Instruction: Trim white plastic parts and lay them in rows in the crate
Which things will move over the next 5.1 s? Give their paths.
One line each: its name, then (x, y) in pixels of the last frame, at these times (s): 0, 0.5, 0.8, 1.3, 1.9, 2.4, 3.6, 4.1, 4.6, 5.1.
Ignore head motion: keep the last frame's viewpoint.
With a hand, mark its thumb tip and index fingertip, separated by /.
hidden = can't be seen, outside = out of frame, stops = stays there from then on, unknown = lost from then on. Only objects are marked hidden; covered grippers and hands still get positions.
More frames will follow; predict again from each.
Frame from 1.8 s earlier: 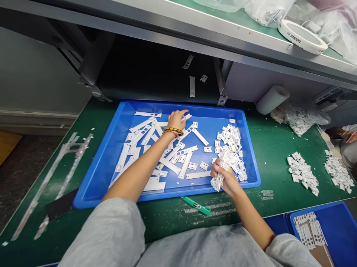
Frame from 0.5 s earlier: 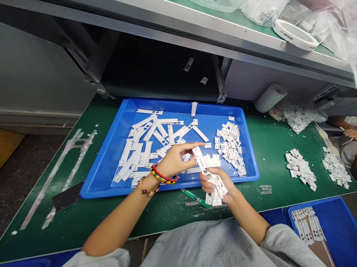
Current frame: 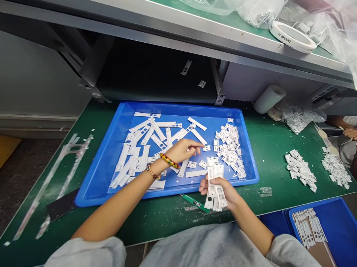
bunch of white plastic strips: (215, 185) (226, 184) (232, 183) (235, 177) (231, 176) (230, 177) (223, 179) (223, 187) (215, 187) (221, 197)
white slotted plastic strip: (186, 67) (186, 67) (186, 67) (186, 67) (185, 69) (176, 91) (215, 178) (221, 207) (212, 203) (225, 221)
left hand: (194, 149)/(206, 149) (192, 127)/(197, 121) (192, 122)/(193, 122) (161, 150)/(164, 151) (187, 83)/(188, 75) (173, 95)/(174, 96) (205, 163)/(205, 163) (215, 190)/(210, 198) (202, 188)/(204, 179) (207, 184)/(212, 182)
right hand: (209, 182)/(205, 179) (223, 176)/(221, 170) (229, 174)/(227, 168) (236, 166)/(236, 168) (231, 166)/(231, 165) (228, 167)/(229, 166) (224, 168)/(221, 164) (216, 178)/(213, 173) (205, 191)/(205, 181) (214, 201)/(209, 196)

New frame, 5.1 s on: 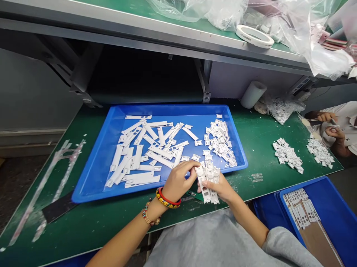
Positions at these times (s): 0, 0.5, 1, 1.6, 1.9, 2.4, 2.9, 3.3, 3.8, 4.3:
bunch of white plastic strips: (209, 180) (229, 187) (275, 233) outside outside outside outside outside outside outside
white plastic strip with square holes: hidden hidden hidden outside outside (292, 248) (287, 243) (287, 243) (339, 261) hidden
left hand: (196, 171)/(201, 168) (238, 192)/(232, 179) (289, 229)/(282, 231) outside outside outside/(305, 261) outside/(307, 263) outside/(306, 264) outside outside/(309, 261)
right hand: (203, 183)/(199, 182) (222, 186)/(222, 175) (267, 232)/(276, 211) outside outside (288, 241)/(289, 242) (284, 245)/(283, 242) (284, 245)/(282, 245) outside (293, 243)/(289, 237)

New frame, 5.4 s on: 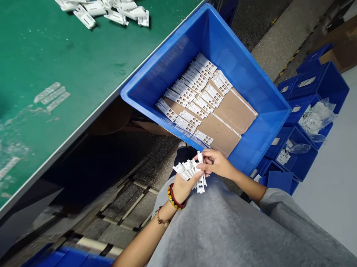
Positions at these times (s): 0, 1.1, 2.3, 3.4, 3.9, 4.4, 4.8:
bunch of white plastic strips: (190, 174) (189, 166) (183, 164) (188, 164) (185, 166) (186, 165) (190, 165)
white plastic strip with square holes: hidden hidden hidden (198, 161) (216, 122) (211, 125) (211, 125)
left hand: (204, 171)/(201, 166) (194, 161)/(192, 160) (189, 159)/(190, 153) (196, 160)/(197, 157) (191, 158)/(196, 154) (193, 160)/(194, 158) (195, 158)/(199, 156)
right hand: (194, 167)/(191, 162) (206, 132)/(204, 128) (205, 129)/(206, 125) (193, 163)/(192, 161) (215, 122)/(211, 118) (211, 127)/(208, 123) (205, 135)/(202, 133)

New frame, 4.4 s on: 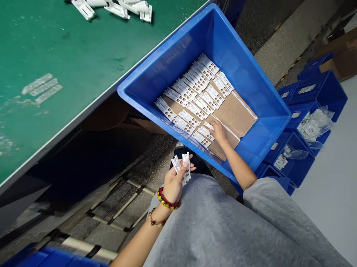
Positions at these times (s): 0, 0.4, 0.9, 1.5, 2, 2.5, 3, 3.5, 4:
white plastic strip with square holes: (186, 167) (192, 166) (218, 119) (211, 123) (211, 125) (212, 127) (212, 127) hidden hidden
white plastic strip with square holes: hidden hidden (178, 165) (188, 170) (189, 171) (188, 172) (187, 174) (209, 146) (218, 122)
left hand: (190, 163)/(191, 161) (192, 162)/(197, 158) (189, 162)/(193, 163) (193, 166)/(194, 165) (193, 166)/(196, 164) (193, 167)/(196, 164) (196, 170)/(189, 172) (202, 173)/(201, 159) (200, 172)/(204, 153)
right hand: (210, 129)/(208, 124) (203, 137)/(201, 135) (215, 119)/(212, 118) (211, 124)/(209, 121) (210, 129)/(210, 127) (205, 135)/(205, 134) (200, 137)/(202, 142) (211, 137)/(204, 136) (216, 121)/(216, 120)

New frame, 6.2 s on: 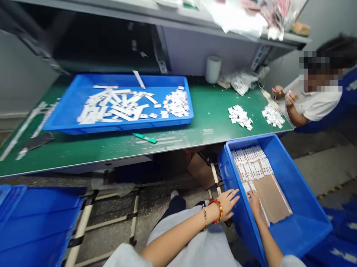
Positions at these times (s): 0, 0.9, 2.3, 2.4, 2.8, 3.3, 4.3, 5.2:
green utility knife: (145, 138) (133, 142) (141, 139) stops
handful of small white plastic clips: hidden hidden (136, 108) (133, 114) (154, 101) (150, 102) (161, 110) hidden
left hand: (230, 217)/(238, 199) (63, 145)/(82, 143) (112, 110)/(115, 109) (110, 109)/(115, 109) (109, 105)/(114, 111) (110, 104)/(117, 112) (113, 108)/(117, 115) (110, 106)/(115, 113)

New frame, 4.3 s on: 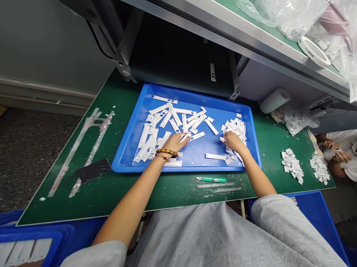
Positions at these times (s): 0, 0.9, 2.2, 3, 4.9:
handful of long white plastic strips: (184, 137) (183, 136) (190, 133) (178, 137) hidden
small stack of white slotted strips: hidden (205, 130) (199, 136) (199, 133) (207, 154)
left hand: (190, 138)/(188, 143) (189, 137)/(188, 142) (184, 129)/(179, 134) (180, 123)/(185, 133) (188, 134)/(187, 136)
right hand: (223, 141)/(221, 142) (210, 124)/(202, 120) (195, 139)/(187, 131) (188, 135)/(185, 132) (209, 161)/(210, 155)

